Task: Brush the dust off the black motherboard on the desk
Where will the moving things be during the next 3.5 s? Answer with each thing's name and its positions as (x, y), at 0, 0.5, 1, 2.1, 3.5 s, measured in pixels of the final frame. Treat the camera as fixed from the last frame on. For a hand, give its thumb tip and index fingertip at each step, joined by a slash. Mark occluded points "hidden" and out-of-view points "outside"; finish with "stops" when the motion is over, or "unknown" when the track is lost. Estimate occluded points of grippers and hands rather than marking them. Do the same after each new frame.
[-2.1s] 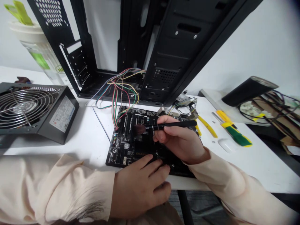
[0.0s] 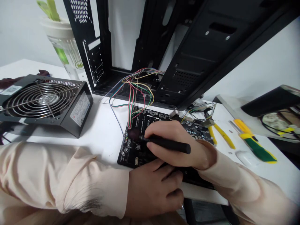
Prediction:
black-handled dusting brush: (159, 141) (167, 142) (165, 150) (165, 161) (168, 148)
left hand: (175, 199)/(179, 191) (176, 199)/(180, 191) (167, 197)/(185, 201) (166, 194)/(182, 197) (169, 197)/(183, 196)
right hand: (151, 141)/(152, 145) (152, 144)/(154, 148) (154, 153)/(155, 156) (149, 158)/(150, 161) (151, 149)/(151, 152)

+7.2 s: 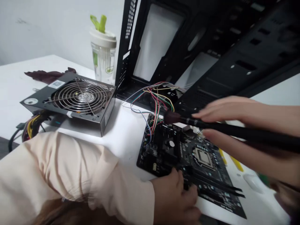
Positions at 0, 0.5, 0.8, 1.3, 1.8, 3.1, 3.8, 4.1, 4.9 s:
black-handled dusting brush: hidden (146, 126) (148, 110) (145, 111) (225, 105) (188, 119) (196, 123) (199, 121) (260, 136)
left hand: (187, 213)/(200, 210) (186, 211)/(197, 209) (186, 212)/(198, 209) (190, 212)/(200, 210) (189, 210)/(197, 206) (194, 210)/(196, 198) (195, 206)/(195, 195) (194, 203)/(206, 207) (186, 204)/(203, 206)

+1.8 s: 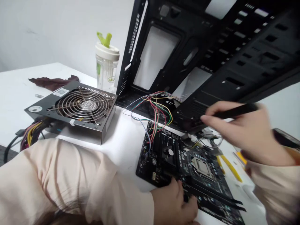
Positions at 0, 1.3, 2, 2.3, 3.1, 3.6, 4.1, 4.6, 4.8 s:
black-handled dusting brush: (220, 116) (186, 127) (195, 132) (197, 130) (255, 146) (228, 152) (231, 149) (222, 147) (235, 148)
left hand: (192, 224)/(199, 220) (197, 224)/(198, 211) (197, 221)/(196, 208) (196, 217)/(209, 221) (188, 218)/(205, 220) (184, 218)/(203, 219) (184, 220)/(200, 218) (183, 219)/(198, 218) (180, 220)/(195, 219)
right hand: (202, 114)/(206, 121) (179, 127)/(180, 129) (188, 131)/(189, 134) (189, 131)/(190, 133) (236, 146)/(236, 148) (216, 149)/(213, 149) (219, 146)/(213, 144) (219, 146)/(214, 147) (225, 146)/(220, 147)

